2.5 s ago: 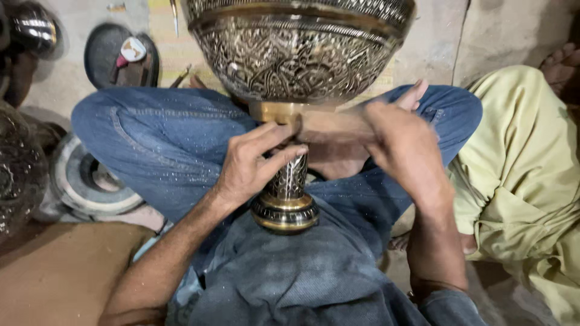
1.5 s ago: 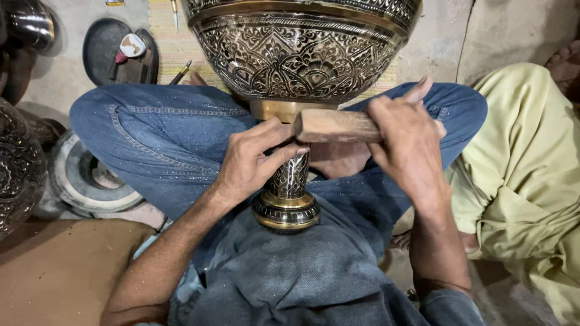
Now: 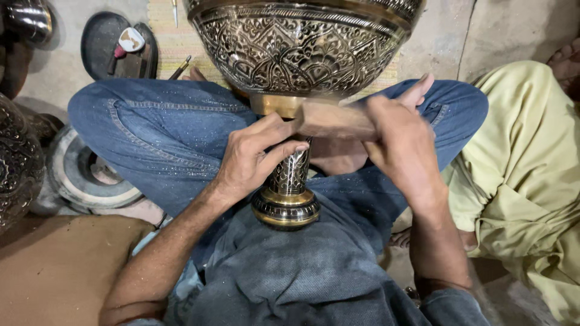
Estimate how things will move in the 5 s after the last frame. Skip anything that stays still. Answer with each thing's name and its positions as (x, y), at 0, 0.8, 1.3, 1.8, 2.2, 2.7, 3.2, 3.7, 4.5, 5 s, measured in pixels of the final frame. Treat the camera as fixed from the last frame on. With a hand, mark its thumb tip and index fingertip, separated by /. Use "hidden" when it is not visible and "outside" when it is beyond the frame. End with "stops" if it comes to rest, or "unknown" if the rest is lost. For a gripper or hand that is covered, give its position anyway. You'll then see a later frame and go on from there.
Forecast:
wooden mallet stick: (358, 120) (372, 104) (357, 121) (356, 121) (384, 98) (365, 119) (365, 119) (387, 105) (362, 127) (365, 118)
left hand: (301, 149)/(297, 129) (298, 147)/(299, 119) (297, 149)/(294, 123) (301, 149)/(297, 121) (298, 147)/(299, 122) (298, 146)/(299, 117) (298, 144)/(298, 118) (296, 147)/(301, 121) (295, 146)/(302, 125) (295, 148)/(306, 121)
right hand: (369, 143)/(376, 119) (364, 130)/(368, 102) (371, 142)/(375, 116) (369, 143)/(374, 119) (361, 122)/(375, 104) (378, 132)/(380, 107) (383, 133)/(388, 103) (367, 122)/(379, 106) (369, 133)/(369, 113) (378, 133)/(388, 94)

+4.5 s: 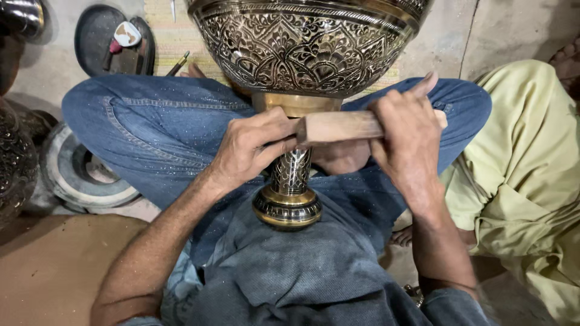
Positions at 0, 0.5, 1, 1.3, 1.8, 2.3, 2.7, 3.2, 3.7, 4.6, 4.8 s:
wooden mallet stick: (364, 125) (368, 116) (366, 114) (360, 122) (359, 125) (358, 120) (366, 123) (354, 117) (361, 128) (358, 120) (358, 122)
small metal engraving chisel: (310, 129) (311, 130) (300, 131) (302, 145) (289, 154) (277, 163) (280, 158) (284, 151) (277, 162) (281, 157) (281, 157)
left hand: (296, 143)/(304, 122) (296, 146)/(308, 118) (289, 143)/(299, 119) (304, 162)/(301, 137) (298, 159)/(292, 136) (295, 162)/(285, 151) (289, 164)/(282, 145) (293, 162)/(283, 143) stops
right hand: (371, 131)/(372, 111) (381, 132)/(393, 92) (374, 133)/(380, 105) (370, 138)/(372, 101) (365, 138)/(361, 99) (365, 130)/(354, 93) (380, 127)/(374, 105) (367, 135)/(371, 110) stops

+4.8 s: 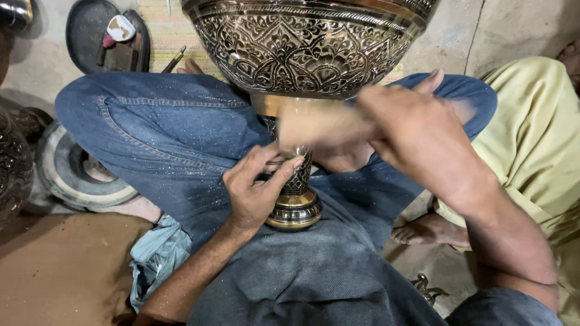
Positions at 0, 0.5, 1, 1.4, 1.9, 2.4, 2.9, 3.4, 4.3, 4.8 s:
wooden mallet stick: (358, 122) (357, 118) (375, 98) (368, 125) (352, 116) (362, 131) (349, 125) (363, 134) (371, 100) (368, 122)
small metal engraving chisel: (280, 158) (284, 150) (284, 147) (279, 158) (286, 148) (287, 148) (288, 148) (294, 143) (305, 133) (304, 133)
left hand: (295, 162)/(282, 143) (292, 160)/(281, 140) (293, 161)/(283, 138) (292, 161)/(281, 137) (293, 161)/(285, 138) (289, 160)/(283, 136) (293, 163)/(286, 143) (293, 160)/(289, 139) (302, 153)/(301, 128) (302, 153)/(299, 127)
right hand: (371, 139)/(370, 108) (373, 137)/(374, 106) (368, 131)/(362, 88) (377, 133)/(379, 114) (366, 147)/(374, 117) (372, 141)/(372, 113) (363, 151)/(369, 120) (373, 151)/(373, 121) (378, 128)/(380, 94) (378, 135)/(382, 113)

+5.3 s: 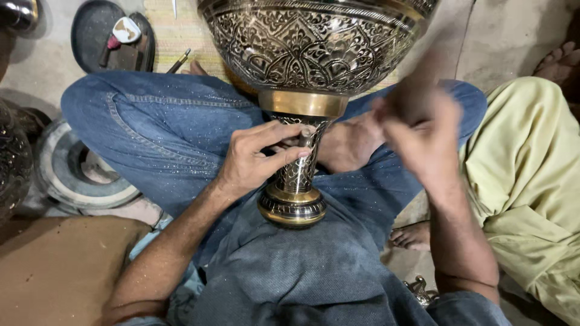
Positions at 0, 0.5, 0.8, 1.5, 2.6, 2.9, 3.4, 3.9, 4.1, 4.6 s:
wooden mallet stick: (421, 83) (377, 107) (394, 92) (368, 112) (365, 122) (369, 129) (380, 112) (367, 116) (379, 109) (370, 131)
right hand: (383, 114)/(386, 107) (388, 126)/(394, 97) (371, 130)/(380, 100) (376, 142)/(384, 109) (378, 142)/(384, 116) (379, 137)/(381, 114) (376, 135)/(383, 106) (375, 141)/(375, 115) (371, 133)/(375, 106) (377, 139)/(376, 115)

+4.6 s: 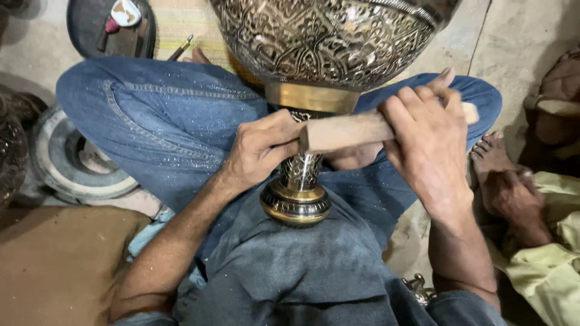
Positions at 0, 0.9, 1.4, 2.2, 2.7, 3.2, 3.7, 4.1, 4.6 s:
wooden mallet stick: (379, 127) (374, 130) (375, 119) outside (461, 24) (392, 100) (375, 91) (358, 98) (371, 103)
small metal engraving chisel: hidden hidden (312, 136) (250, 138) (276, 139) (268, 149) stops
large engraved brass vase: (320, 64) (320, 64) (320, 64) (310, 50) (316, 63) stops
left hand: (302, 143)/(312, 124) (302, 145)/(310, 125) (301, 143)/(308, 122) (265, 136)/(253, 113) (288, 147)/(278, 130) (287, 143)/(276, 121) (293, 144)/(281, 127) (293, 145)/(280, 124) (294, 146)/(276, 128)
right hand: (386, 136)/(387, 111) (382, 141)/(384, 114) (380, 134)/(392, 97) outside (432, 58)/(478, 26) (404, 95)/(389, 70) (391, 100)/(394, 72) (386, 103)/(383, 76) (396, 108)/(388, 94)

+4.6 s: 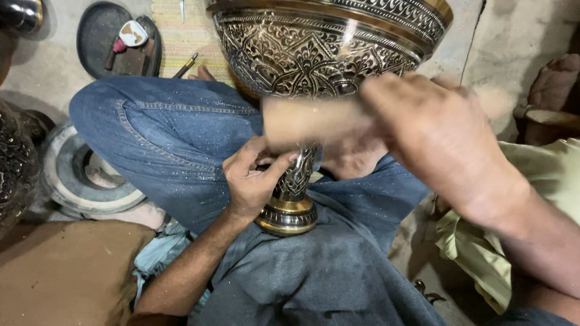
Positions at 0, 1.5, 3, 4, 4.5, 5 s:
wooden mallet stick: (362, 114) (346, 106) (355, 115) (364, 132) (366, 134) (363, 129)
small metal engraving chisel: (266, 160) (280, 145) (280, 150) hidden hidden hidden
left hand: (292, 156)/(274, 138) (291, 155)/(282, 135) (292, 156)/(284, 135) (296, 161)/(288, 136) stops
right hand: (385, 118)/(377, 106) (381, 124)/(384, 110) (381, 128)/(383, 108) (389, 139)/(382, 114) (384, 143)/(383, 121) (382, 138)/(382, 112)

